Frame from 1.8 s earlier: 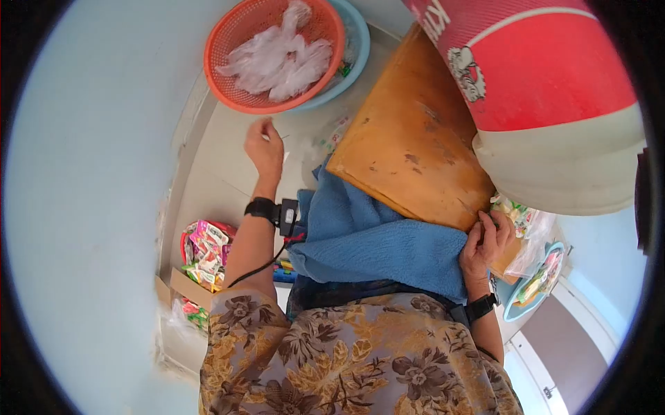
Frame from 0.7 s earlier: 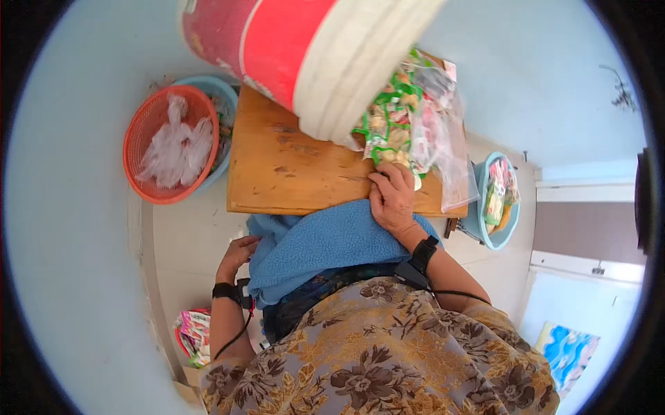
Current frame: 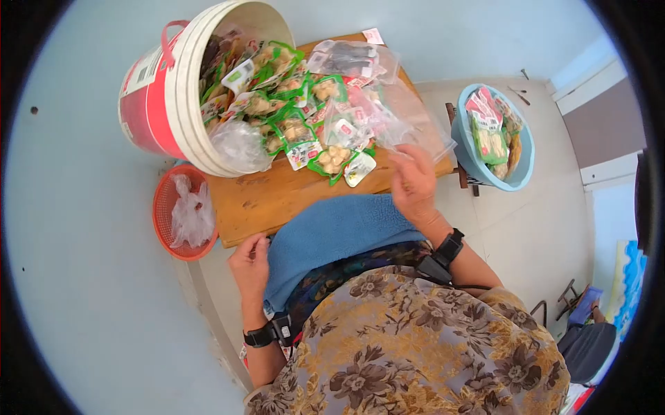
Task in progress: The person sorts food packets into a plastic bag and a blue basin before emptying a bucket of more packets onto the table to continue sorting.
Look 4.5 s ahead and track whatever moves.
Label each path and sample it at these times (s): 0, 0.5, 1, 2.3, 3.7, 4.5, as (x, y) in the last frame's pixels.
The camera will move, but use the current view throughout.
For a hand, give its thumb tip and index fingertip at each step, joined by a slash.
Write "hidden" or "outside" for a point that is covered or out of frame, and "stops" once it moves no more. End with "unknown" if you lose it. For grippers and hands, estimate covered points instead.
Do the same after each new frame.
crumpled clear plastic bag: (359, 122) (364, 121) (363, 119) (154, 208) (191, 211) (191, 211)
clear zip bag: (418, 122) (418, 122) (418, 122) (418, 122) (435, 137) (282, 219)
left hand: (262, 240)/(262, 236) (352, 146)/(332, 110) (368, 173)/(364, 141) (165, 220)/(149, 218) (315, 216)/(310, 208) (232, 237)/(233, 236)
right hand: (400, 171)/(394, 156) (410, 145)/(410, 122) (397, 153)/(398, 144) (450, 157)/(452, 151) (494, 152)/(489, 156) (334, 197)/(332, 199)

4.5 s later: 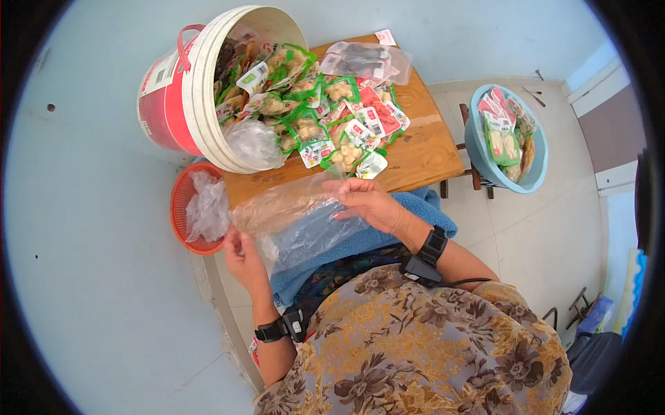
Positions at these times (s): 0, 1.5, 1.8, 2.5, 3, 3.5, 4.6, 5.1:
clear zip bag: (293, 216) (298, 212) (301, 215) (296, 218) (301, 216) (305, 199) (302, 206) (302, 208)
green food packet with white label: (310, 136) (310, 136) (310, 136) (307, 126) (370, 154) (356, 217) (283, 219) (285, 220)
left hand: (244, 232)/(245, 231) (310, 220)/(307, 214) (312, 222)/(306, 218) (314, 225)/(308, 228) (316, 212)/(312, 214) (338, 211)/(333, 208) (327, 210)/(323, 210) (340, 219)/(328, 223)
right hand: (342, 195)/(341, 198) (349, 197)/(330, 204) (346, 183)/(345, 186) (316, 148)/(316, 135) (395, 128)/(385, 135) (367, 203)/(355, 202) (372, 152)/(374, 159) (357, 145)/(366, 153)

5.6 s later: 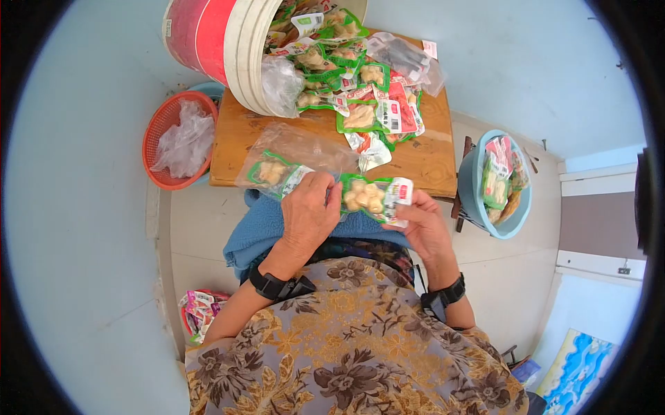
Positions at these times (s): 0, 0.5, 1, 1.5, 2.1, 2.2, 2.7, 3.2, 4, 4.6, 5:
green food packet with white label: (279, 174) (275, 175) (273, 167) (273, 166) (273, 172) (273, 172) (276, 172) (272, 174) (268, 174) stops
green food packet with white label: (374, 198) (319, 154) (300, 142) (304, 139) (297, 143) (297, 143) (300, 145) (297, 147) stops
green food packet with white label: (319, 101) (319, 101) (319, 101) (319, 101) (318, 101) (319, 102) (357, 125) (380, 183) (359, 193) (351, 183) (355, 189)
left hand: (337, 186)/(330, 188) (336, 192)/(334, 190) (340, 191)/(336, 187) (333, 184)/(328, 182) (343, 202)/(326, 198) (339, 200)/(328, 199) (332, 195)/(326, 195) (331, 186)/(322, 196) (337, 190)/(329, 195) (330, 198)/(314, 178) (315, 193)/(310, 185)
right hand: (400, 205)/(398, 197) (335, 171)/(334, 164) (329, 157)/(320, 162) (349, 162)/(351, 176) (340, 102)/(341, 108) (340, 106)/(343, 106) (374, 133)/(373, 123) (401, 201)/(402, 180) (377, 197)/(373, 183) (369, 189)/(365, 173) (374, 195)/(368, 179)

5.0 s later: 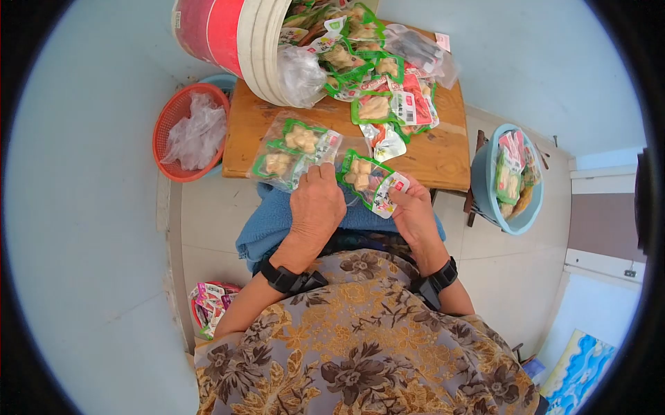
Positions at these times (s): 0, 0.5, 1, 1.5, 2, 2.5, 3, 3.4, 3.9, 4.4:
clear zip bag: (306, 156) (307, 157) (305, 155) (313, 148) (311, 144) (317, 147) (327, 149) (346, 154) stops
green food packet with white label: (310, 141) (309, 142) (308, 136) (314, 132) (314, 129) (316, 128) (322, 129) (336, 131) stops
green food packet with white label: (372, 181) (354, 178) (291, 164) (284, 164) (282, 158) (283, 158) (287, 159) (299, 157) stops
green food packet with white label: (338, 57) (338, 57) (338, 57) (338, 57) (338, 57) (338, 57) (371, 94) (420, 130) (380, 172) (409, 199)
left hand: (331, 184)/(326, 177) (340, 185)/(340, 180) (341, 186)/(342, 182) (338, 184)/(340, 181) (332, 181)/(333, 178) (338, 184)/(339, 180) (338, 183)/(338, 179) (355, 172)/(350, 172) (352, 161)/(361, 159) (385, 220)/(392, 204)
right hand: (390, 187)/(384, 171) (369, 183)/(362, 165) (322, 163)/(310, 155) (313, 166)/(313, 169) (331, 170)/(324, 173) (359, 81)/(369, 59) (393, 97)/(388, 80) (435, 153)/(435, 140) (402, 209)/(400, 193) (435, 195)/(446, 173)

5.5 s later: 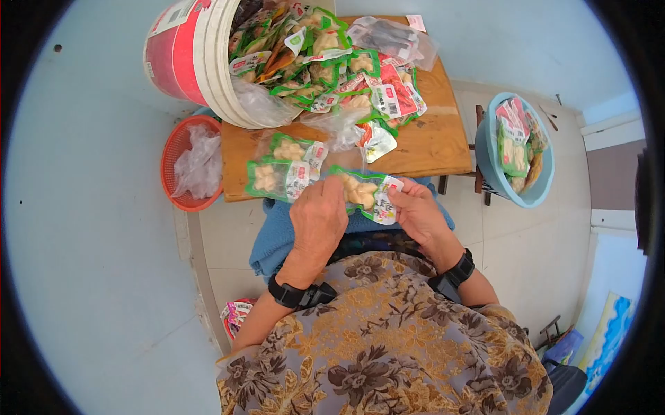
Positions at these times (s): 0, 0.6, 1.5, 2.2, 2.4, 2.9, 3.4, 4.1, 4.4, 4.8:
clear zip bag: (301, 169) (289, 167) (309, 171) (312, 174) (312, 174) (303, 175) (311, 200) (332, 217) (337, 224) (339, 228)
green food packet with white label: (276, 178) (262, 176) (271, 175) (273, 174) (273, 174) hidden hidden hidden hidden hidden
green food packet with white label: (366, 195) (295, 154) (289, 151) (292, 148) (292, 148) (294, 157) hidden hidden hidden hidden
small thin plastic bag: (337, 124) (337, 124) (340, 124) (361, 98) stops
left hand: (336, 189)/(335, 187) (336, 189)/(336, 184) (299, 203)/(300, 189) (334, 221)/(316, 176) (330, 224)/(320, 181) (307, 212)/(306, 183) (250, 208)/(272, 189) (279, 252)/(299, 238) (282, 261)/(302, 250) (326, 269)/(318, 217)
right hand: (390, 187)/(378, 181) (314, 154)/(306, 156) (372, 143)/(367, 133) (381, 119)/(382, 103) (379, 151)/(369, 135) (358, 160)/(356, 153) (368, 176)/(370, 170) (395, 233)/(393, 218) (385, 246)/(376, 234) (387, 232)/(376, 230)

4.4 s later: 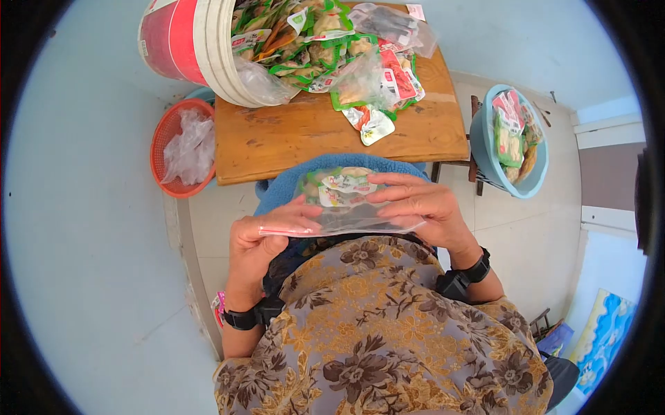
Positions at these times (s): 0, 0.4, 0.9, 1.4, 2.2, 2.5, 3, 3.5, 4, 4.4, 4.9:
clear zip bag: (341, 202) (342, 207) (350, 218) (342, 205) (337, 216) (324, 211) (440, 145) (527, 164) (543, 162) (547, 142) (529, 140)
left hand: (285, 241)/(304, 230) (328, 251)/(319, 197) (342, 228)/(346, 213) (320, 204)/(326, 206) (305, 189)/(308, 183) (299, 186)/(302, 181) (309, 184)/(315, 187) stops
right hand: (390, 226)/(381, 213) (392, 212)/(381, 210) (382, 212)/(372, 199) (368, 209)/(364, 210) (382, 240)/(359, 203) (360, 210)/(342, 189) (457, 165)/(462, 132) (539, 170)/(534, 165) (549, 172)/(546, 170) (551, 152)/(548, 150) (534, 151)/(544, 153)

